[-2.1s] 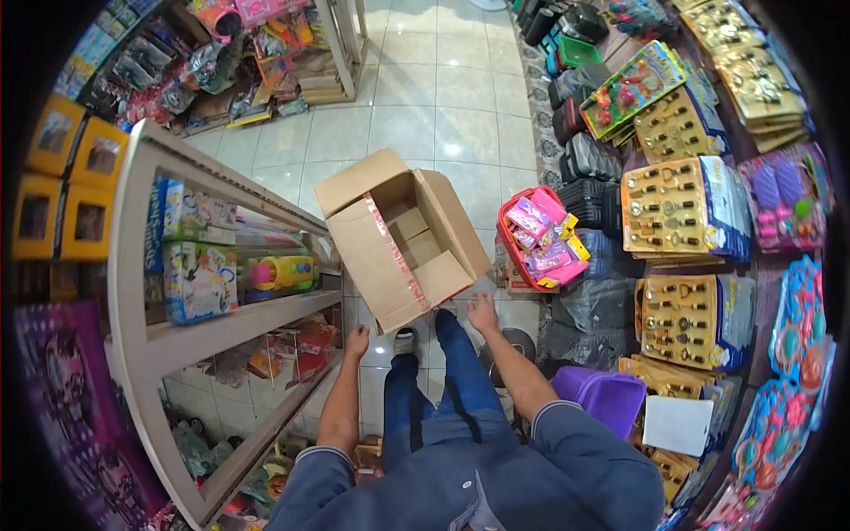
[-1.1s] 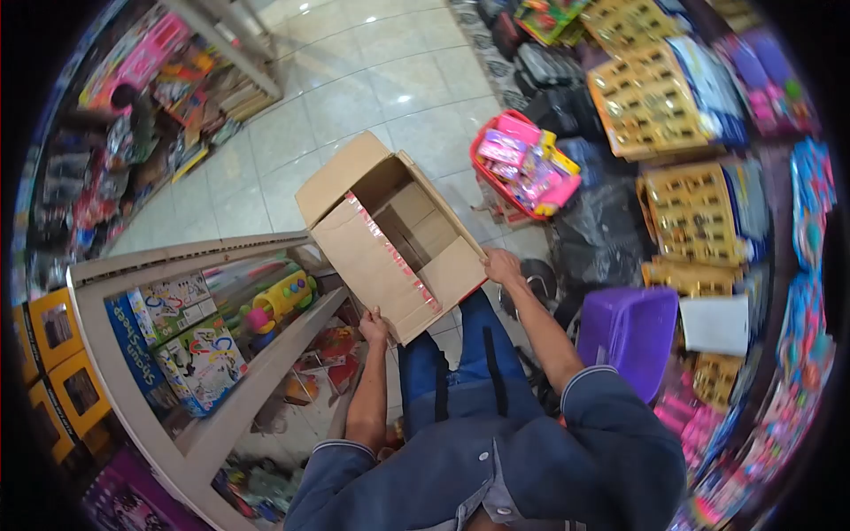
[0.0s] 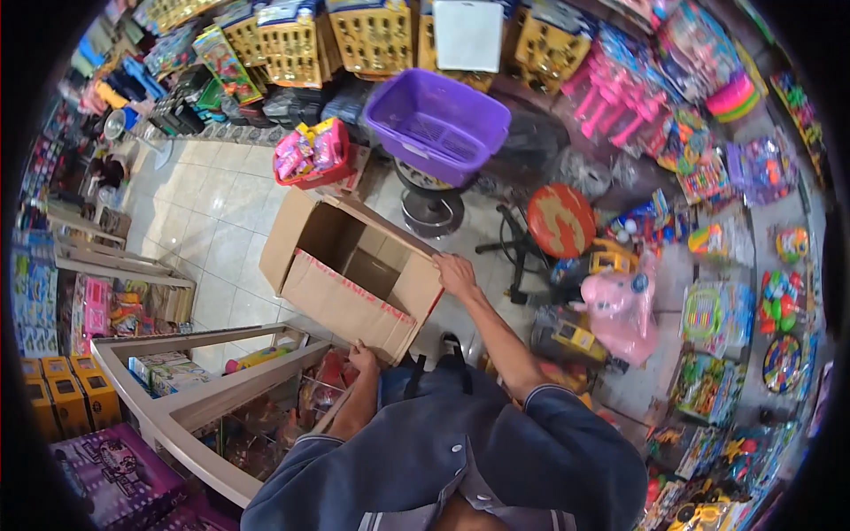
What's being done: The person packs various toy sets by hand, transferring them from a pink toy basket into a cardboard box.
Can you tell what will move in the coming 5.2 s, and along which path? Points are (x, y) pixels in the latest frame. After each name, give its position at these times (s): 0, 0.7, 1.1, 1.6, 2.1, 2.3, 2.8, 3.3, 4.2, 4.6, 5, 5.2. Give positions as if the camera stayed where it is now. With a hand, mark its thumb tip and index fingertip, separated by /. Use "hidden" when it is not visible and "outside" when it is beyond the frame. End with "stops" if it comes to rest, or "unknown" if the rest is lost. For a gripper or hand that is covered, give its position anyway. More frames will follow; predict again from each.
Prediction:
large open cardboard box: (352, 269) (451, 310) (515, 311) (554, 253) (563, 193) (560, 196) (571, 198) (583, 192) (589, 182) (588, 189) (579, 200) (572, 201)
left hand: (358, 338)/(361, 340) (412, 365)/(410, 365) (450, 341)/(446, 339) (503, 272)/(495, 272) (559, 224)/(553, 232) (573, 243)/(561, 248) (566, 155)/(561, 148) (561, 158)/(562, 147) (577, 137)/(569, 140) (570, 154)/(571, 171) (589, 195)/(590, 189) (578, 209)/(582, 199)
right hand: (442, 266)/(440, 263) (530, 373)/(532, 366) (542, 418)/(547, 414) (600, 351)/(602, 347) (646, 241)/(648, 236) (652, 234)/(653, 228) (625, 248)/(642, 252) (644, 222)/(659, 223) (661, 196)/(660, 197) (673, 222)/(665, 227) (640, 259)/(645, 253) (615, 251)/(626, 243)

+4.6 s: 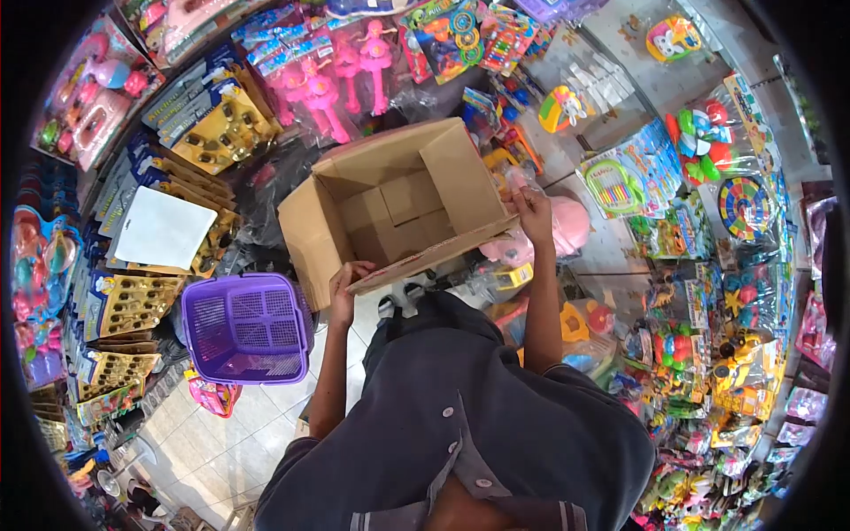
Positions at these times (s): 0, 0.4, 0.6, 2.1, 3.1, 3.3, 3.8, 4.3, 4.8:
large open cardboard box: (398, 212) (401, 224) (397, 224) (393, 211) (404, 212) (419, 201) (416, 206) (420, 205) (413, 209)
left hand: (345, 267)/(364, 273) (402, 283)/(398, 265) (407, 287)/(402, 266) (447, 214)/(448, 220) (479, 238)/(471, 222) (478, 240)/(468, 227) (484, 251)/(479, 238) (467, 258)/(469, 240) (428, 257)/(426, 242)
right hand: (513, 190)/(508, 199) (509, 264)/(509, 243) (478, 276)/(481, 250) (506, 218)/(511, 194) (499, 230)/(515, 198) (503, 214)/(529, 185) (506, 206)/(523, 183) (510, 215)/(509, 197) (459, 240)/(449, 239)

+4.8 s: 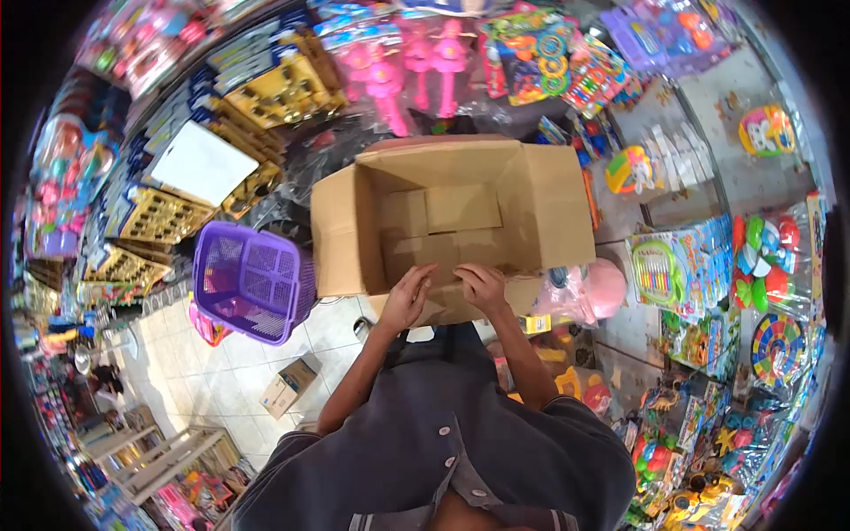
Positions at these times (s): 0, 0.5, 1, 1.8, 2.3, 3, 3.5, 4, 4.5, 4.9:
purple plastic basket: (252, 281) (252, 281) (252, 278) (268, 275) (258, 276) (227, 360) (259, 401) stops
left hand: (430, 281)/(434, 266) (277, 317)/(278, 302) (225, 313)/(231, 305) (203, 297)/(196, 301) (194, 317)/(193, 317) (193, 404)/(200, 407) (241, 438)/(247, 440) (251, 439)/(255, 438) (221, 403)/(227, 401) (205, 360)/(211, 360)
right hand: (470, 275)/(459, 271) (309, 321)/(301, 324) (271, 315)/(270, 318) (273, 243)/(268, 225) (225, 239)/(229, 215) (175, 375)/(179, 373) (228, 409)/(226, 402) (234, 422)/(230, 414) (225, 384)/(227, 378) (209, 333)/(213, 328)

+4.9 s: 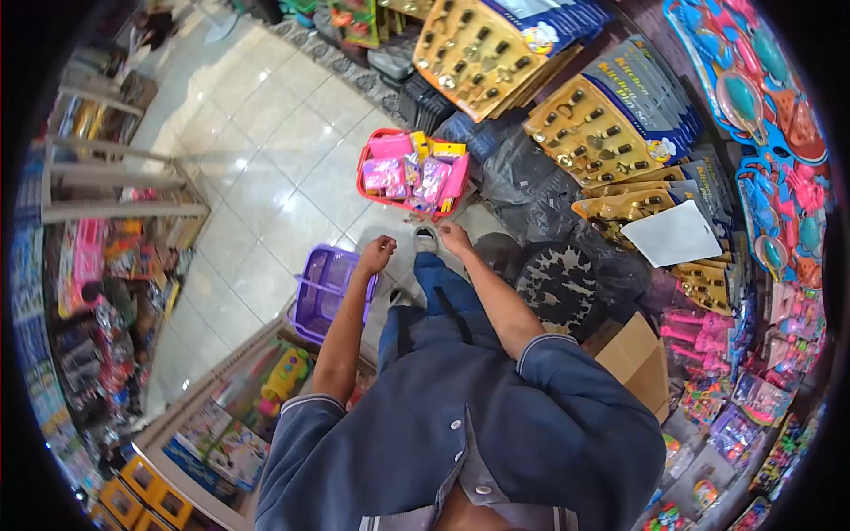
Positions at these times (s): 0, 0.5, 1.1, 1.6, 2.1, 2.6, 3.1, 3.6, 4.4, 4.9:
red-pink toy basket: (412, 173) (413, 175) (409, 180) (412, 176) (435, 204) (514, 262) (582, 299) (588, 299) (579, 295) (576, 297)
left hand: (393, 241)/(392, 242) (399, 186)/(394, 188) (368, 166)/(362, 169) (379, 161)/(375, 166) (413, 172)/(400, 175) (555, 250)/(538, 240) (608, 284)/(593, 277) (599, 264)/(591, 265) (588, 248)/(598, 220) (592, 254)/(585, 225)
right hand: (437, 230)/(440, 227) (449, 195)/(456, 188) (460, 176)/(461, 179) (439, 170)/(438, 174) (464, 207)/(458, 213) (581, 312)/(569, 313) (634, 338)/(626, 334) (637, 364)/(637, 367) (622, 365)/(617, 362) (626, 362)/(619, 361)

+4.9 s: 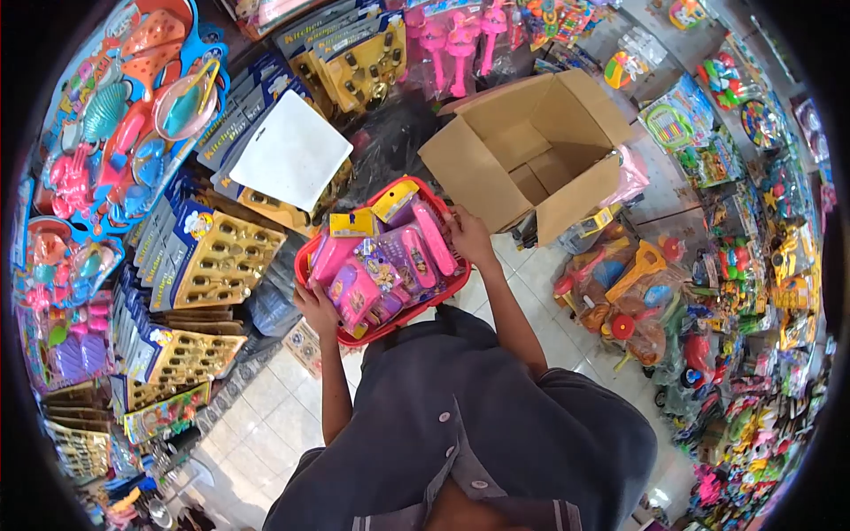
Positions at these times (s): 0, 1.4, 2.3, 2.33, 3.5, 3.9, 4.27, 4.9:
pink toy pack with yellow header: (433, 235) (424, 230) (486, 306) (494, 309) (619, 267) (614, 204) (586, 139) (514, 140)
pink toy phone pack: (359, 288) (377, 281) (404, 269) (406, 269) (536, 235) (553, 199) (551, 163) (492, 176)
left hand: (313, 282)/(293, 281) (368, 290)/(337, 265) (403, 258)/(388, 240) (408, 257)/(393, 239) (564, 235)/(542, 226) (568, 178)/(559, 175) (571, 134)/(544, 124) (497, 143)/(493, 151)
right hand: (446, 214)/(449, 217) (425, 239)/(437, 218) (523, 296)/(542, 292) (535, 299)/(551, 295) (616, 301)/(621, 292) (623, 233)/(619, 218) (601, 153)/(590, 152) (523, 145)/(522, 147)

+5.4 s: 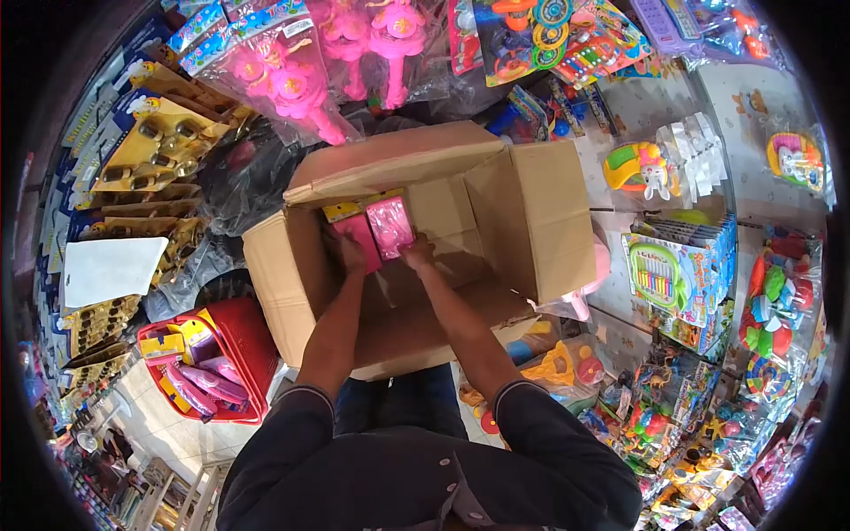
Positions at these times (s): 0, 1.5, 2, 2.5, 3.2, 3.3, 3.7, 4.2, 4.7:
left hand: (346, 227)/(331, 220) (396, 264)/(375, 245) (408, 329)/(409, 317) (421, 414)/(427, 405) (400, 470)/(407, 459) (382, 468)/(391, 457) (272, 438)/(284, 431) (226, 402)/(230, 394) (213, 408)/(216, 399)
right hand: (397, 247)/(415, 229) (393, 256)/(399, 241) (452, 350)/(454, 330) (445, 412)/(460, 397) (415, 471)/(428, 459) (401, 468)/(416, 455) (292, 460)/(301, 446) (224, 425)/(235, 410) (213, 454)/(217, 437)

